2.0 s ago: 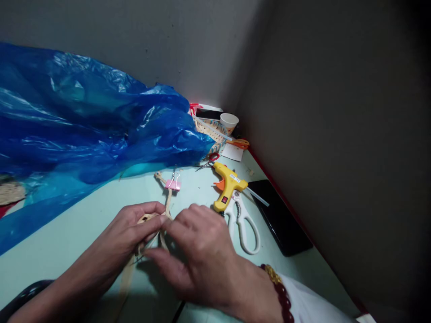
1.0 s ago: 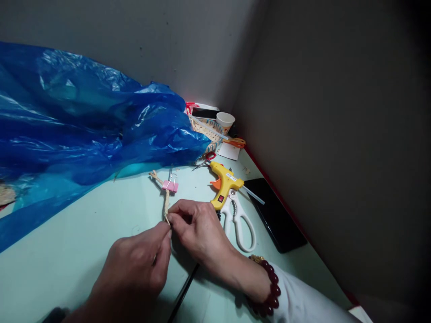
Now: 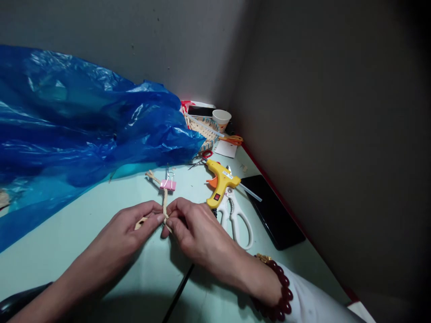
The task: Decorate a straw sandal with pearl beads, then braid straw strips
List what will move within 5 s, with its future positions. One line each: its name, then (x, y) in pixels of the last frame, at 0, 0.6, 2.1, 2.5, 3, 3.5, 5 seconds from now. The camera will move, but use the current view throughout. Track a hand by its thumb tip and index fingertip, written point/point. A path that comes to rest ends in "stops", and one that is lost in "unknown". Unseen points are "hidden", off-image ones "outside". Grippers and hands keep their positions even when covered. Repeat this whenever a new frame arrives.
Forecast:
straw braid with pink binder clip: (165, 203) (164, 205) (158, 205) (157, 195) (157, 203) (153, 201) (157, 203)
long flat straw strip: (140, 223) (142, 227) (123, 282) (118, 293) (173, 205) (233, 281) (186, 279)
left hand: (168, 214)/(164, 229) (167, 218)/(155, 234) (161, 215)/(163, 222) (158, 224)/(162, 207) (161, 218)/(162, 223) (158, 216)/(159, 217) (164, 218)/(160, 216)
right hand: (173, 219)/(165, 226) (175, 222)/(178, 233) (171, 213)/(166, 213) (138, 233)/(133, 232) (193, 186)/(206, 191) (152, 226)/(173, 223) (157, 224)/(160, 235)

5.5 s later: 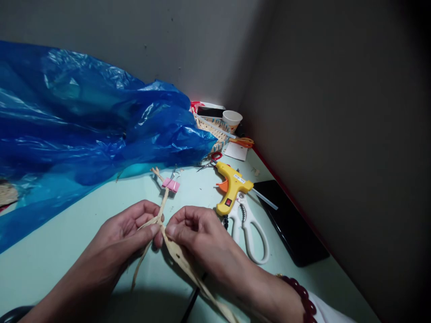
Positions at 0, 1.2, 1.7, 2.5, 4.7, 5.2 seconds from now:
straw braid with pink binder clip: (163, 205) (167, 203) (166, 205) (168, 207) (166, 209) (173, 207)
long flat straw strip: (189, 269) (176, 274) (174, 270) (186, 288) (236, 312) (220, 278)
left hand: (172, 218)/(165, 222) (167, 221)/(166, 232) (167, 221)/(171, 215) (170, 230)/(168, 224) unknown
right hand: (167, 233)/(167, 239) (165, 221)/(171, 222) (164, 227)/(168, 224) (170, 227)/(169, 233) (167, 233)/(169, 238) (171, 230)/(176, 232)

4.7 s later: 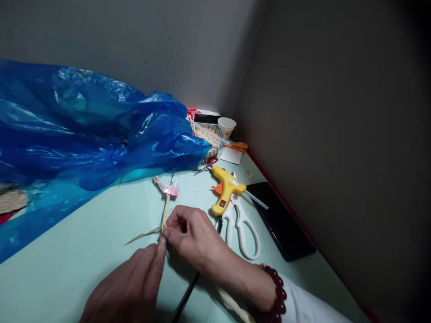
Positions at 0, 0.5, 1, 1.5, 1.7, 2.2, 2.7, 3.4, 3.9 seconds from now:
long flat straw strip: (229, 301) (215, 272) (247, 295) (252, 307) (255, 308) hidden hidden (123, 284) (129, 283)
right hand: (167, 233)/(168, 237) (170, 230)/(175, 231) (181, 229)/(180, 237) (185, 229)/(185, 238) (181, 229)/(185, 236) (175, 242)/(172, 248) (156, 264)/(158, 244) (159, 232)/(159, 238) (164, 227)/(162, 239)

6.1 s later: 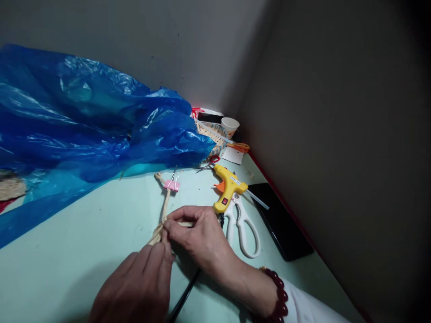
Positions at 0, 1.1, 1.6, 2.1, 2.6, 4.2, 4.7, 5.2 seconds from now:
long flat straw strip: (156, 238) hidden (144, 235) (149, 232) (154, 229) hidden hidden (176, 275)
left hand: (156, 261)/(171, 248) (170, 224)/(162, 240) (170, 227)/(160, 242) (169, 222)/(165, 233) (169, 226)/(163, 220) (159, 257)/(160, 276) unknown
right hand: (166, 224)/(158, 229) (173, 228)/(167, 238) (171, 229)/(172, 240) unknown

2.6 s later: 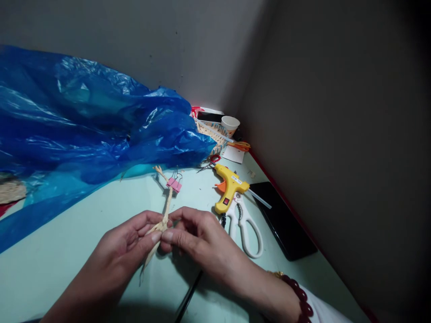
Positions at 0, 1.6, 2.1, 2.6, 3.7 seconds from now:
long flat straw strip: (155, 231) hidden hidden (178, 277) hidden
left hand: (170, 227)/(164, 221) (161, 258)/(162, 277) unknown
right hand: (159, 234)/(160, 243) (168, 230)/(186, 254) (163, 232)/(148, 246) (167, 231)/(155, 253) (175, 243)/(171, 242)

